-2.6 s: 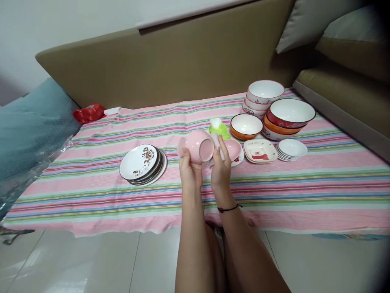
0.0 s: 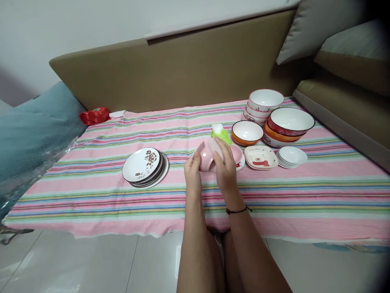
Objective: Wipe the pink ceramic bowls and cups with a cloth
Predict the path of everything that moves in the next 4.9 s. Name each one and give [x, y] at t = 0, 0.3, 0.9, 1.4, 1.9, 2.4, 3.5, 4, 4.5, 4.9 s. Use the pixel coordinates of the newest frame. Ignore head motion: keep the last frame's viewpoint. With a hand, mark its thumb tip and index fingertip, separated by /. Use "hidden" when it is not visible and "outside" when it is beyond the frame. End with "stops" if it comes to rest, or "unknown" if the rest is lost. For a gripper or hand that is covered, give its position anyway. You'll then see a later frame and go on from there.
pale pink wiping cloth: [216, 149] [221, 152] [221, 152] [203, 158] [198, 157] [199, 158] [212, 154] [219, 155] [209, 156] [205, 157]
left hand: [198, 151]/[204, 146] [193, 152]/[199, 146] [196, 151]/[203, 146] [190, 151]/[200, 148] [184, 151]/[198, 146] [182, 151]/[198, 143] unknown
right hand: [216, 152]/[213, 138] [222, 147]/[218, 139] [223, 148]/[218, 140] [203, 159]/[194, 152] [200, 159]/[191, 151] [199, 163]/[189, 153] [210, 154]/[205, 144] [217, 155]/[214, 145] [209, 155]/[203, 148] [203, 158]/[200, 149]

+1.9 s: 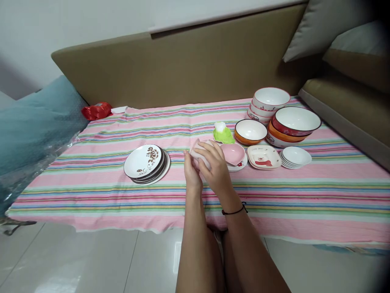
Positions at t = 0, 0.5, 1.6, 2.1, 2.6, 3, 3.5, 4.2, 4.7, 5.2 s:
pale pink wiping cloth: [200, 155] [202, 156] [214, 152] [221, 153] [211, 154] [208, 155] [212, 153] [216, 152] [215, 153] [207, 156]
right hand: [202, 157]/[194, 149] [201, 160]/[192, 150] [212, 152]/[208, 142] [220, 153]/[217, 143] [211, 153]/[206, 145] [206, 156]/[203, 147] [209, 153]/[209, 143] [213, 152]/[213, 144] [211, 152]/[207, 146] [206, 155]/[202, 149]

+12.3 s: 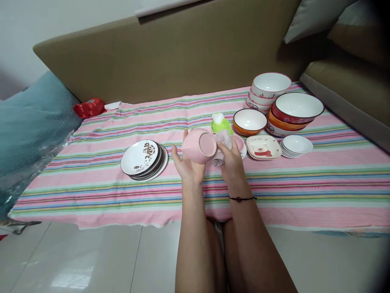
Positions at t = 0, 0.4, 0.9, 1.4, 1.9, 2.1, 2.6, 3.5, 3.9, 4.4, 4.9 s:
pink ceramic bowl with handles: [199, 146] [199, 150] [206, 151] [204, 152] [206, 151] [207, 150] [211, 152] [206, 152] [204, 150] [190, 154] hidden
pale pink wiping cloth: [222, 146] [225, 142] [220, 140] [216, 142] [219, 149] [221, 149] [223, 149] [218, 144] [235, 145] [221, 144] [221, 138]
left hand: [174, 141]/[190, 130] [177, 143]/[197, 131] [192, 140]/[203, 132] [190, 141]/[205, 134] [195, 145]/[203, 133] [196, 145]/[205, 134] [199, 144]/[208, 134] [192, 142]/[205, 136] [188, 141]/[200, 135] [168, 145]/[190, 141] unknown
right hand: [218, 141]/[221, 136] [221, 140]/[225, 136] [219, 141]/[219, 134] [214, 145]/[212, 136] [221, 144]/[217, 132] [223, 141]/[217, 134] [225, 140]/[222, 133] [213, 147]/[214, 135] [244, 137]/[236, 134] [221, 138]/[220, 133] [219, 129]/[223, 127]

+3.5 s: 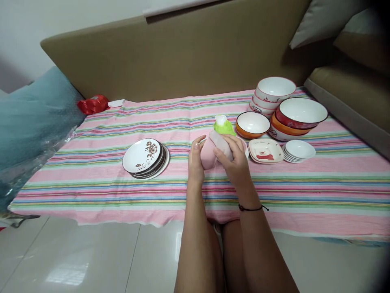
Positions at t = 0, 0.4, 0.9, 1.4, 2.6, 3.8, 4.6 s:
pink ceramic bowl with handles: [209, 153] [207, 151] [192, 155] hidden [205, 172] stops
pale pink wiping cloth: [222, 146] [238, 147] [224, 146] [224, 140] [208, 158] [210, 155] [205, 154]
left hand: [196, 142]/[208, 137] [192, 141]/[204, 136] [172, 145]/[193, 141] unknown
right hand: [216, 148]/[218, 136] [248, 139]/[240, 136] [225, 139]/[224, 135] [224, 131]/[226, 129] [213, 154]/[210, 150] [209, 149]/[208, 143] [203, 165]/[203, 145]

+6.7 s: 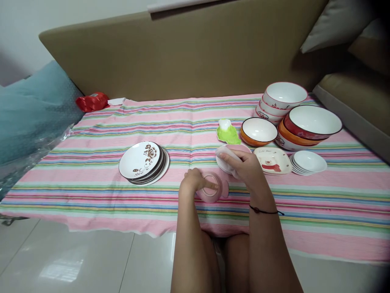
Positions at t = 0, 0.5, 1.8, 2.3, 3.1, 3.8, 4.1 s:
pink ceramic bowl with handles: [211, 186] [198, 169] [209, 150] [212, 152] [209, 149] [213, 150] [215, 150]
left hand: [217, 186]/[203, 176] [207, 171]/[195, 162] [201, 148]/[201, 153] [205, 149]/[204, 154] [196, 147]/[197, 153] [200, 147]/[199, 155] [206, 148]/[203, 156]
right hand: [220, 153]/[230, 166] [218, 154]/[217, 159] [219, 152]/[223, 139] [222, 155]/[225, 143] [222, 146]/[226, 140] [227, 146]/[228, 139] [226, 146]/[228, 140]

